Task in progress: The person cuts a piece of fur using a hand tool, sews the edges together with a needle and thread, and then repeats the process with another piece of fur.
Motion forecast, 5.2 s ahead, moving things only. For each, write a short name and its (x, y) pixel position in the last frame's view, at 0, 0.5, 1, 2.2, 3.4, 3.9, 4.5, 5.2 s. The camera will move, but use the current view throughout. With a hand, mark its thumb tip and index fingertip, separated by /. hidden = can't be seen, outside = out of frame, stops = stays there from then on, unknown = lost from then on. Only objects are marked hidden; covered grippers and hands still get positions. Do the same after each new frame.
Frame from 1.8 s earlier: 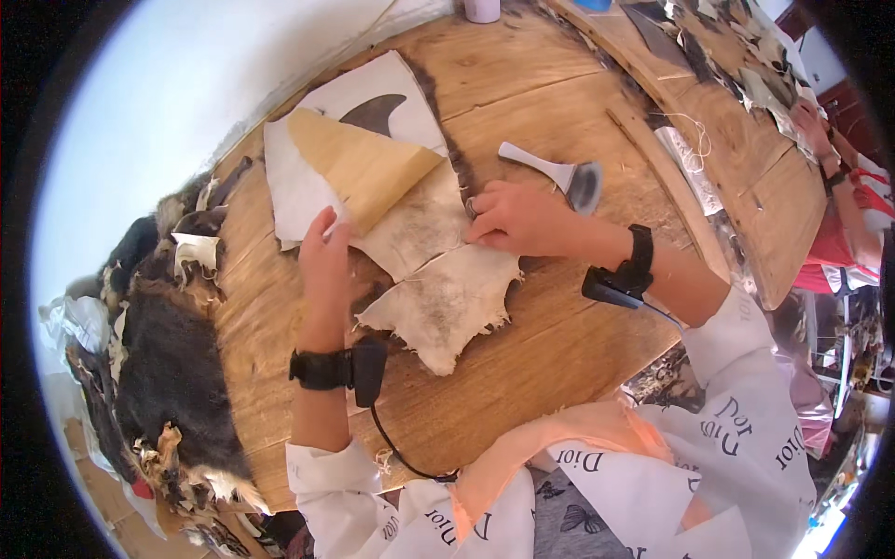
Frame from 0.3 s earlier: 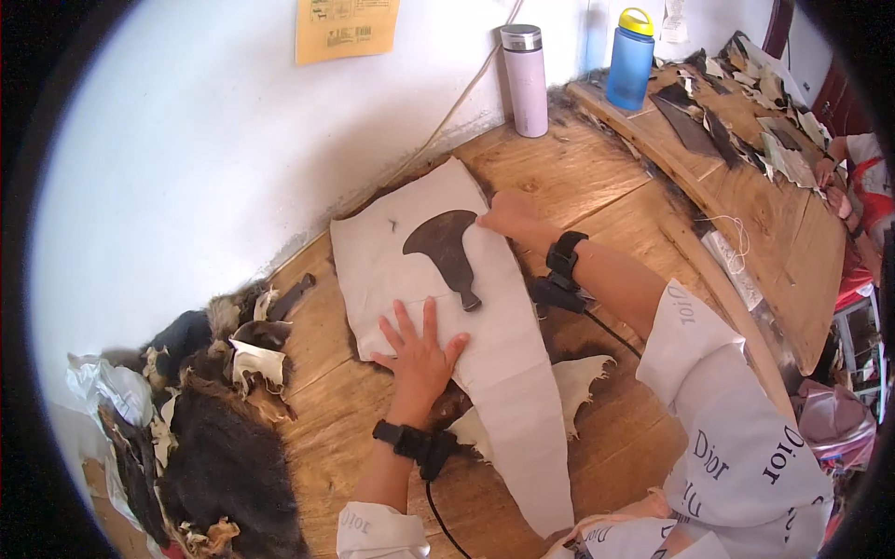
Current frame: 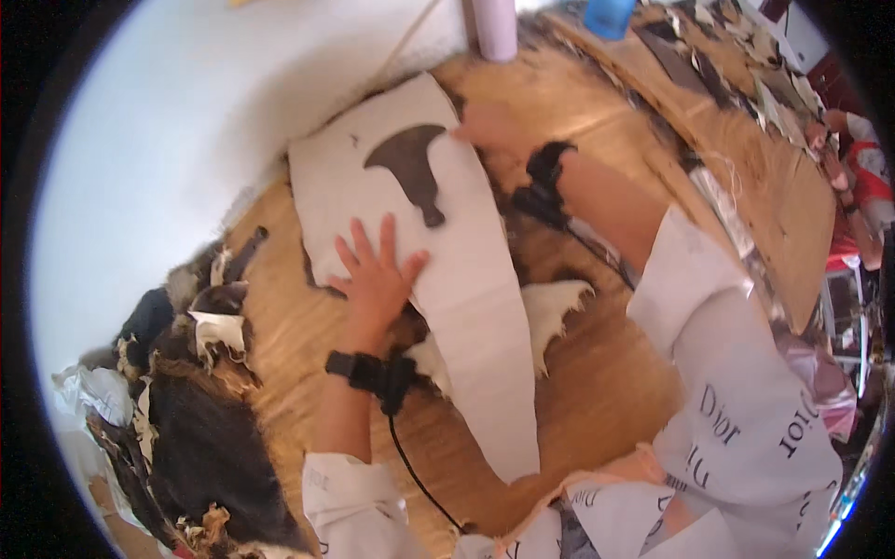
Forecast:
silver-handled half-moon knife: (608, 240) (608, 240) (608, 240) (579, 228) (504, 325) (503, 329) (504, 309) (511, 351)
ragged gray-mottled fur piece: (543, 314) (543, 314) (543, 314) (543, 314) (551, 333) (532, 323) (530, 334) (431, 361)
left hand: (422, 261)/(388, 225) (491, 299)/(465, 246) unknown
right hand: (450, 139)/(466, 129) (550, 259)/(552, 249) (499, 273)/(515, 270) (570, 234)/(579, 213) (543, 278)/(539, 267) (527, 279)/(528, 279) (532, 290)/(533, 289) (548, 293)/(550, 293)

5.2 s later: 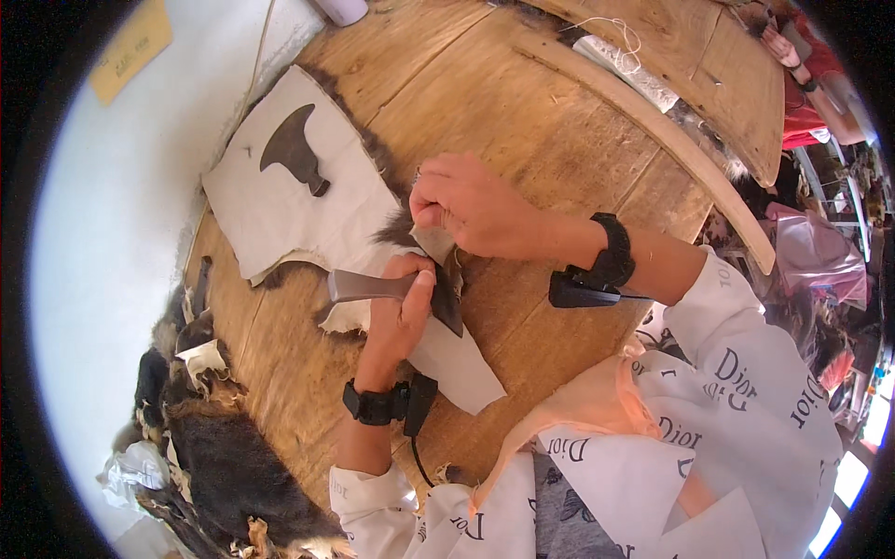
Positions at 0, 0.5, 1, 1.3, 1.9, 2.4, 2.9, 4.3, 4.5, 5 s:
white paper pattern with tan underside: (347, 217) (347, 217) (347, 217) (347, 217) (347, 217) (347, 217) (347, 217) (345, 237) (299, 234) (310, 216)
silver-handled half-moon knife: (403, 288) (415, 311) (413, 304) (417, 352) (363, 247) (388, 266) (384, 272) (478, 197) (469, 145) (375, 304)
ragged gray-mottled fur piece: (347, 316) (347, 316) (347, 316) (347, 316) (347, 316) (377, 304) (378, 311) hidden (386, 321) (426, 319)
curved jagged fur offcut: (427, 238) (482, 279) (532, 253) (513, 113) stops
left hand: (425, 276)/(428, 281) (458, 307)/(439, 293) (447, 295)/(432, 285) (439, 341)/(438, 334) (336, 331)/(335, 325) (361, 285)/(356, 281) (351, 287)/(355, 286) (391, 357)/(408, 339) (266, 319)/(275, 286) (404, 355)/(417, 356)
right hand: (427, 217)/(430, 216) (515, 295)/(519, 298) (555, 261)/(560, 259) (491, 250)/(476, 193) (333, 223)/(321, 242) (372, 277)/(371, 275) (368, 283)/(371, 279) (474, 164)/(429, 181) (472, 115)/(423, 147) (397, 336)/(402, 335)

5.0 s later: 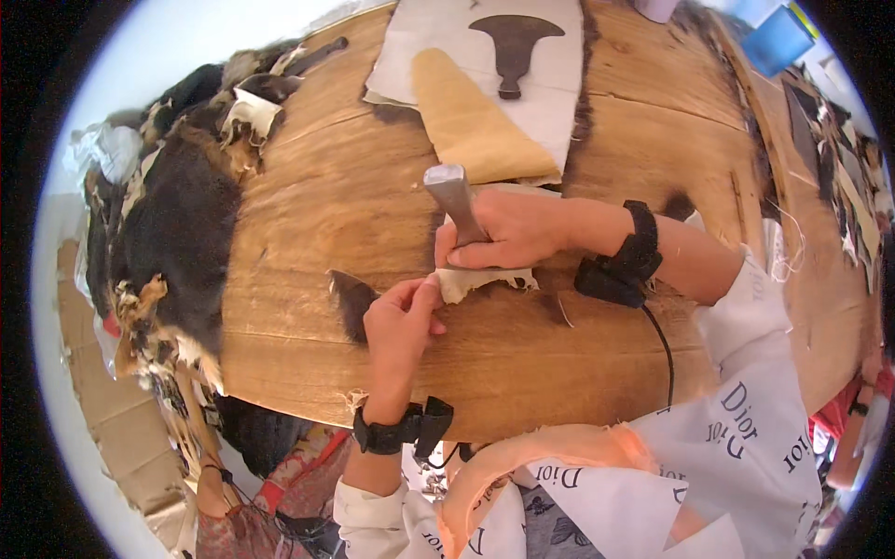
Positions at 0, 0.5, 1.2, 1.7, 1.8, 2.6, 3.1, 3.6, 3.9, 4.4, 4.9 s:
silver-handled half-moon knife: (464, 221) (436, 229) (500, 236) (543, 229) (536, 218) (638, 462) (719, 501) (789, 358) (724, 231) (683, 186) (680, 190)
ragged gray-mottled fur piece: (482, 273) (492, 271) (475, 226) (481, 226) (483, 225) (502, 224) stops
small dark triangular fur offcut: (352, 300) (352, 300) (352, 300) (352, 300) (352, 300) (405, 326) hidden hidden hidden hidden hidden
small ragged cream fur offcut: hidden hidden (469, 288) (425, 318) (417, 316) (411, 394) hidden hidden hidden hidden hidden
left hand: (431, 279)/(436, 288) (441, 276)/(441, 282) (443, 298)/(440, 305) (384, 339)/(384, 347) (362, 329)/(360, 334) (411, 367)/(405, 319) (614, 403)/(641, 360) (645, 485)/(669, 464) (425, 282)/(437, 265) (266, 151)/(269, 144) (234, 111)/(238, 101)
right hand: (457, 264)/(456, 266) (436, 262)/(436, 261) (491, 275)/(481, 271) (529, 272)/(512, 269) (524, 266)/(516, 266) (621, 441)/(607, 421) (718, 483)/(712, 469) (779, 372)/(788, 359) (720, 251)/(726, 243) (681, 201)/(689, 181) (681, 212)/(692, 198)

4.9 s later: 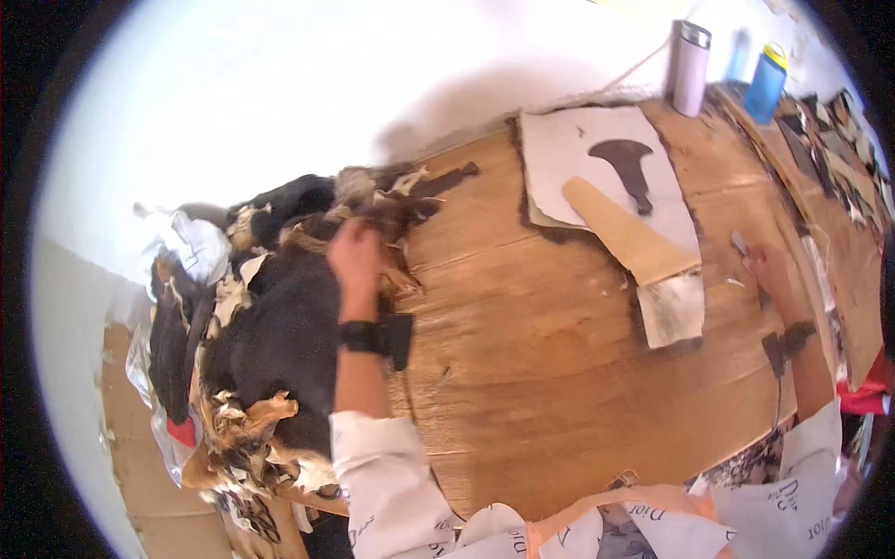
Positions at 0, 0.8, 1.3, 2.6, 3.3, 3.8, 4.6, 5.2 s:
silver-handled half-moon knife: (744, 250) (759, 252) (757, 280) (560, 386) (542, 398) (533, 396) (505, 354) (528, 289)
cream-backed fur piece with a hole: (385, 231) (472, 364) (485, 366) (526, 365) (530, 357) (544, 343) (550, 327) (565, 306)
long brown fur strip: hidden hidden hidden hidden hidden hidden (434, 442) (392, 436)
left hand: (377, 226)/(377, 216) (476, 447)/(490, 432) (487, 423)/(486, 397) (543, 456)/(537, 440) (534, 442)/(534, 432) (521, 443)/(522, 434) (406, 450)/(408, 439) (329, 464)/(349, 444)
right hand: (750, 266)/(753, 252) (753, 254)/(757, 248) (750, 280)/(755, 272) (540, 382)/(528, 385) (527, 403)/(523, 400) (522, 405)/(518, 401) (501, 359)/(499, 352) (510, 289)/(524, 301)

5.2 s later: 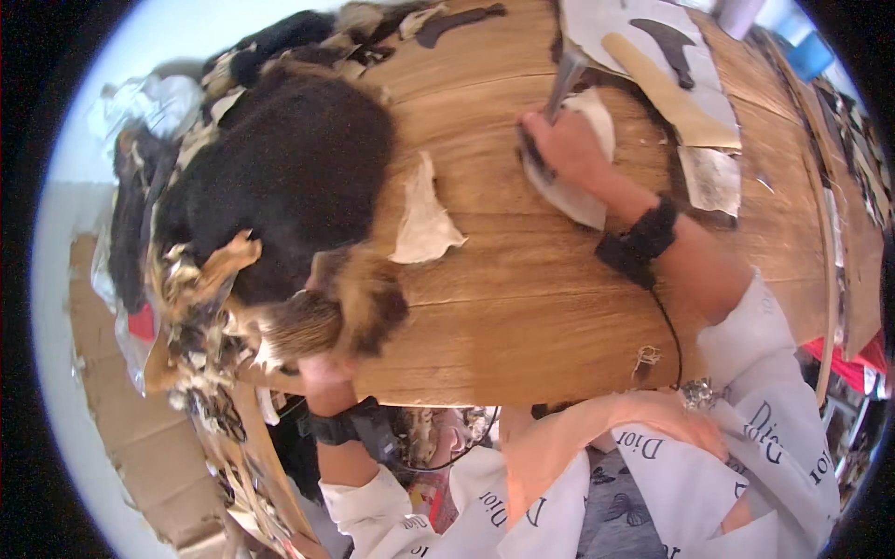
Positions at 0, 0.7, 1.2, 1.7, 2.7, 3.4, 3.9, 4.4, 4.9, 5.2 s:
silver-handled half-moon knife: (554, 112) (571, 108) (668, 120) (795, 199) (794, 244) (770, 198) (785, 229) stops
cream-backed fur piece with a hole: (587, 147) (563, 164) (563, 164) (563, 164) (573, 167) (634, 242) (635, 257) (650, 255) (678, 238) (675, 236)
long brown fur strip: (366, 286) (366, 347) (430, 321) (573, 270) hidden hidden hidden hidden hidden hidden
left hand: (286, 330)/(312, 300) (273, 386)/(331, 315) (304, 343)/(405, 264) (531, 292)/(534, 251) (571, 240)/(570, 210) (618, 252)/(627, 202) (615, 290)/(617, 218) (625, 290)/(620, 212) (631, 280)/(622, 209) (626, 269)/(618, 205)
right hand: (526, 116)/(536, 138) (550, 135)/(552, 139) (648, 135)/(643, 140) (784, 202)/(777, 199) (789, 249)/(794, 235) (760, 213)/(764, 202) (688, 259)/(690, 260) (703, 259)/(710, 257) (722, 223)/(726, 223) (714, 217)/(718, 218)

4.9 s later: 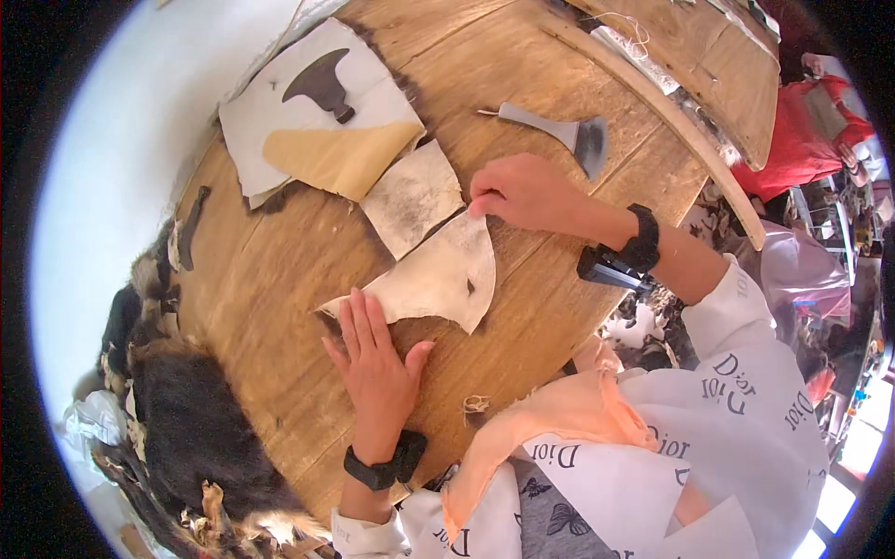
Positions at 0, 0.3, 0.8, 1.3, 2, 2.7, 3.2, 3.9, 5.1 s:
white paper pattern with tan underside: (324, 123) (324, 123) (324, 123) (321, 124) (365, 158) (366, 155) (366, 158) (357, 156) (323, 139)
cream-backed fur piece with a hole: (431, 277) (429, 276) (431, 280) (430, 278) (392, 290) (406, 290) (409, 292) (441, 290) (449, 272)
left hand: (426, 340)/(369, 297) (411, 340)/(361, 299) (309, 189)/(313, 190) (324, 172)/(321, 164) (440, 331)/(452, 302) (433, 320)/(439, 298) (433, 325)/(440, 301) (370, 315)/(375, 278) (389, 282)/(387, 274)
right hand: (474, 212)/(485, 200) (465, 210)/(478, 200) (469, 214)/(481, 198) (462, 213)/(475, 197) (467, 206)/(480, 189) (522, 269)/(491, 257) (532, 288)/(493, 250) (533, 236)/(510, 224) (456, 219)/(457, 212)

